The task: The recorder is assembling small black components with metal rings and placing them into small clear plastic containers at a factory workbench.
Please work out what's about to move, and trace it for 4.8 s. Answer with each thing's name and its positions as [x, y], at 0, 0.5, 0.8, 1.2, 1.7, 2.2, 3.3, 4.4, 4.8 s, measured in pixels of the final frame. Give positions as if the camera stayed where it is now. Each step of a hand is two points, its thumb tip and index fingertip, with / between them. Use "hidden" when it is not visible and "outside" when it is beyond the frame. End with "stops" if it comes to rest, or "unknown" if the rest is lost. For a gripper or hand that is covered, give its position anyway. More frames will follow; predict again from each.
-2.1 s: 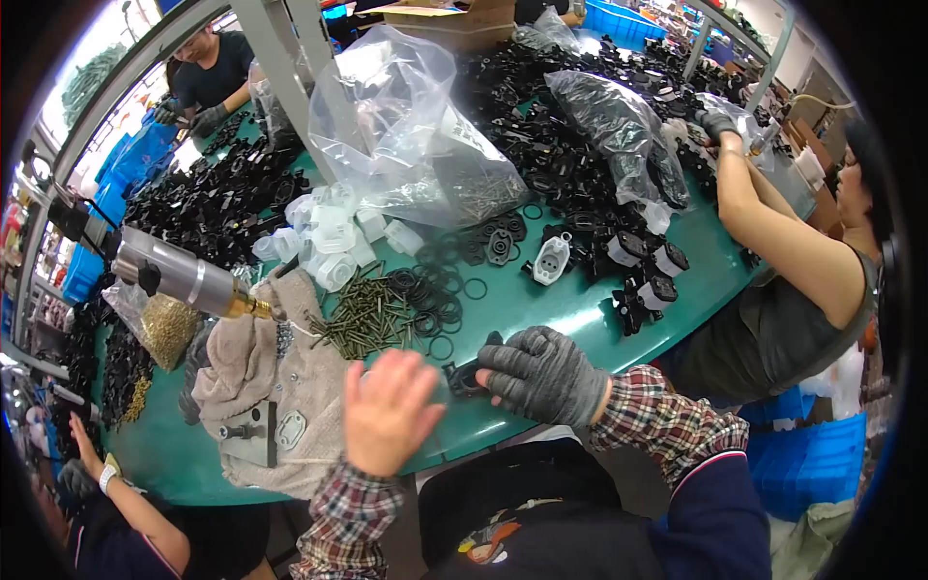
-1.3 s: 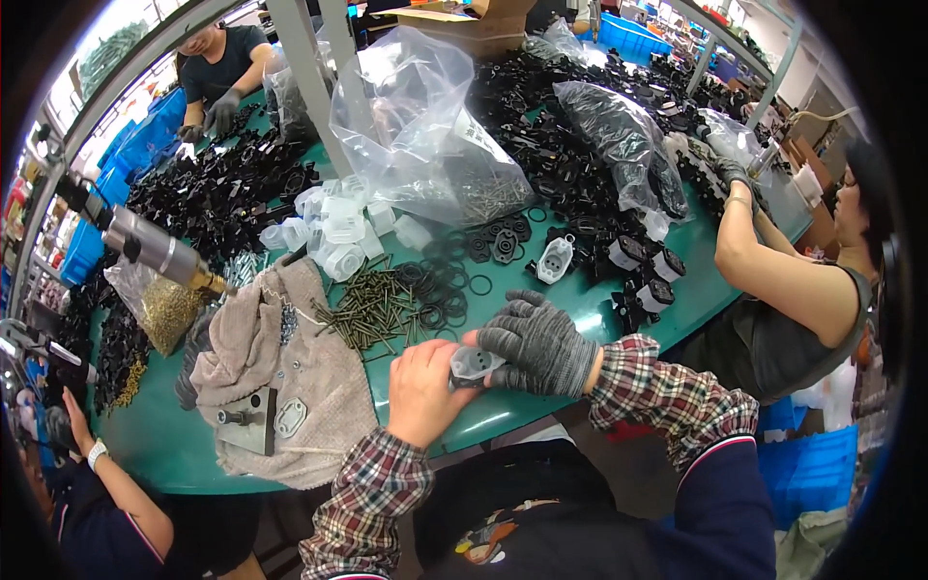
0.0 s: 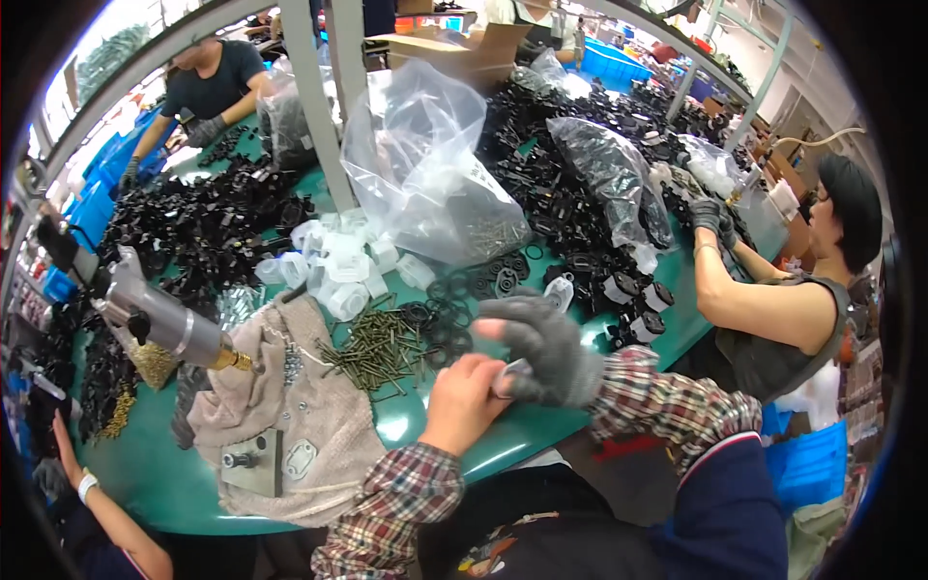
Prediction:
clear plastic container: [506, 380] [535, 341] stops
clear plastic container: [416, 271] [416, 271] [455, 256] [532, 228] [521, 321] [509, 395] [509, 395] hidden hidden
black plastic component: hidden hidden hidden hidden [430, 222] [452, 409] [450, 426] [424, 432] [435, 432]
left hand: [506, 401]/[502, 366] [415, 283]/[406, 261] [400, 238]/[406, 226] [434, 239]/[450, 205] [395, 225]/[404, 206] [438, 437]/[435, 399] [441, 446]/[430, 415] [427, 448]/[406, 416] [432, 453]/[424, 429]
right hand: [498, 388]/[482, 323] [520, 288]/[510, 267] [414, 255]/[415, 245] [569, 223]/[542, 166] [545, 399]/[523, 384] [493, 328]/[490, 321] [469, 355]/[463, 338] [453, 446]/[443, 441] [462, 445]/[452, 439]

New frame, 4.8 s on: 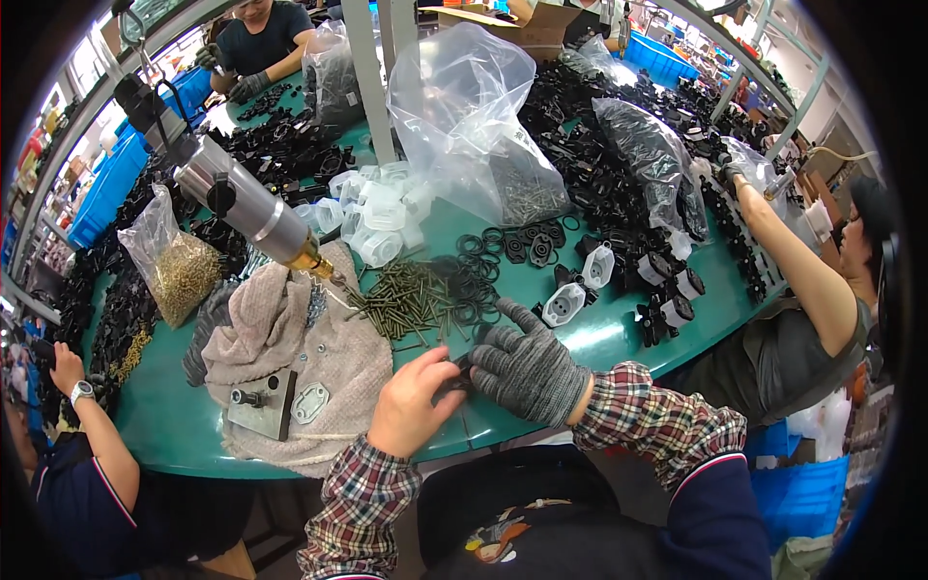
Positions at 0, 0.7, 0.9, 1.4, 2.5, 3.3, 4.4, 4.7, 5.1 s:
clear plastic container: hidden [535, 372] [541, 384] [486, 369] hidden [465, 383] stops
black plastic component: [461, 373] [482, 358] [477, 368] [464, 379] hidden [499, 375] stops
left hand: [455, 393]/[450, 363] [480, 385]/[487, 359] [476, 389]/[481, 359] [471, 399]/[463, 347] [187, 461]/[161, 440] [216, 557]/[207, 549] unknown
right hand: [488, 383]/[479, 375] [554, 385]/[540, 351] [566, 382]/[546, 349] [502, 392]/[488, 338] [329, 421]/[320, 360] [356, 515]/[335, 460] outside [506, 532]/[515, 498] [485, 473]/[469, 359]

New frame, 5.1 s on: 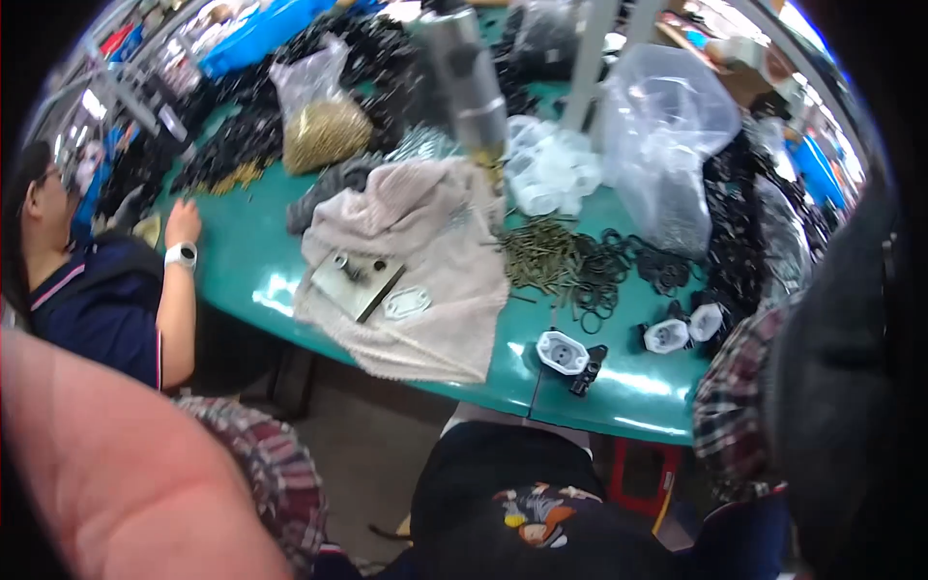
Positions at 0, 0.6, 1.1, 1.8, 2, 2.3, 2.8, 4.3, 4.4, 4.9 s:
clear plastic container: [563, 352] [563, 352] [563, 352] [563, 352] [563, 352] [563, 352] [563, 352] [563, 352] [563, 352] [581, 343]
black plastic component: [583, 371] [583, 371] [583, 371] [583, 371] [583, 371] [583, 371] [583, 371] [583, 371] [583, 371] [593, 342]
right hand: [640, 395]/[688, 294] [155, 365]/[91, 258] [232, 497]/[198, 463] [216, 569]/[188, 543] [201, 557]/[168, 527] [293, 516]/[252, 489] [461, 422]/[445, 405] [560, 429]/[552, 413] [586, 452]/[580, 435] [741, 381]/[757, 362]

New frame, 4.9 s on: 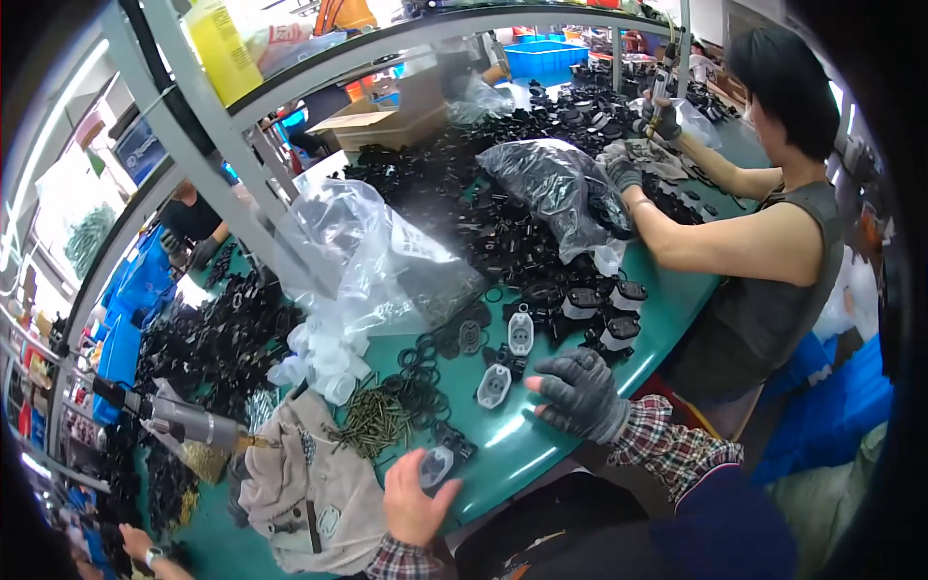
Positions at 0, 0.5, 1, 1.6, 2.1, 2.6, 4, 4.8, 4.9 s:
clear plastic container: [435, 465] [507, 405] [468, 334] [461, 339] stops
black plastic component: [454, 445] [526, 402] [505, 365] [479, 318] stops
clear plastic container: hidden hidden hidden hidden hidden hidden [422, 427] [496, 408] [499, 402]
black plastic component: hidden hidden hidden hidden [477, 447] [497, 429] stops
left hand: [454, 481]/[425, 455] [521, 405]/[512, 375] [518, 361]/[513, 321] [403, 444]/[390, 428] [416, 436]/[413, 435] [326, 363]/[310, 345] [392, 438]/[404, 404] [453, 416]/[469, 393] [477, 431]/[447, 397]
right hand: [540, 410]/[534, 387] [499, 348]/[479, 335] [540, 304]/[534, 290] [468, 228]/[466, 217] [441, 444]/[431, 418] [405, 380]/[403, 372] [461, 472]/[438, 455] [502, 401]/[479, 378] [491, 418]/[477, 386]

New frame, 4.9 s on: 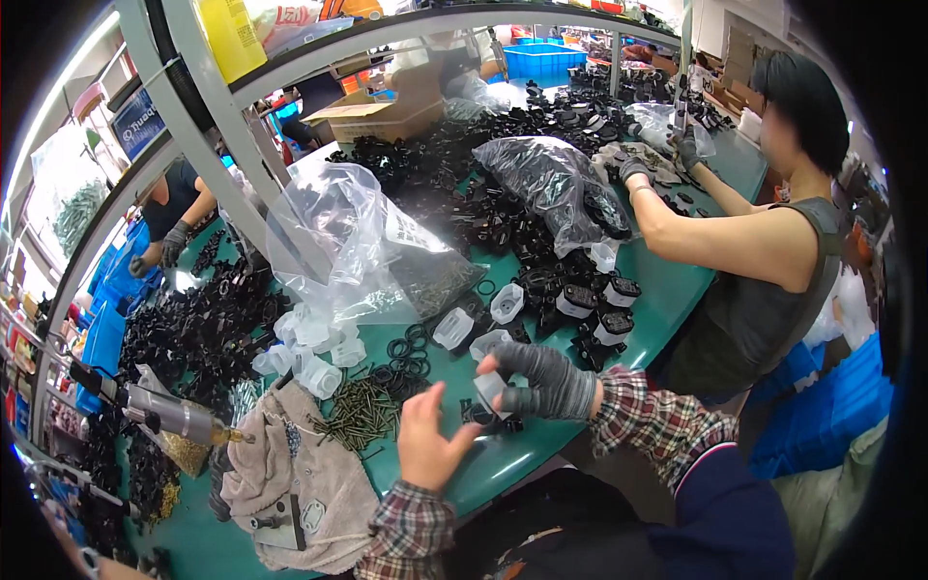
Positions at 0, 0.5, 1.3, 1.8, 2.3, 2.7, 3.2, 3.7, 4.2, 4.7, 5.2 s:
clear plastic container: [493, 391] hidden hidden [492, 368] stops
black plastic component: [490, 419] [470, 410] [504, 382] [521, 367] stops
clear plastic container: [319, 378] [319, 378] [319, 378] [325, 374] [302, 393] [352, 428] [377, 414] [395, 399] [485, 390] [613, 308] [603, 327]
left hand: [473, 420]/[442, 383] [470, 422]/[459, 399] [464, 425]/[462, 408] [321, 368]/[310, 353] [307, 386]/[295, 375] [314, 434]/[325, 422] [342, 425]/[339, 396] [365, 409]/[387, 368] [491, 338]/[507, 303] [540, 209]/[551, 186] [537, 222]/[554, 208]
right hand: [493, 403]/[477, 370] [458, 421]/[441, 393] [439, 442]/[398, 411] [471, 274]/[467, 261] [388, 388]/[389, 378] [383, 392]/[383, 382] [381, 438]/[365, 421] [442, 428]/[432, 411] [540, 378]/[511, 312] [671, 239]/[634, 226] [654, 242]/[620, 238]

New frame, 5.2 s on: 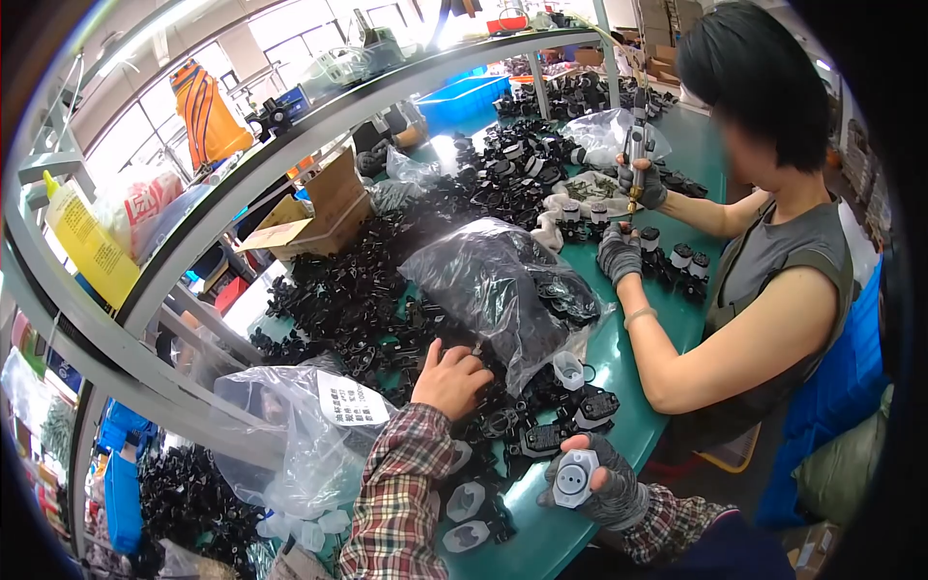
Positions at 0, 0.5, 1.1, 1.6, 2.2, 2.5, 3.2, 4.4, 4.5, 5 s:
clear plastic container: [574, 477] [543, 510] outside outside hidden hidden outside hidden hidden outside
left hand: [469, 394]/[486, 371] [467, 415]/[469, 392] outside outside outside outside outside outside outside outside
right hand: [604, 473]/[563, 447] [571, 505]/[540, 470] outside outside outside outside outside outside outside outside

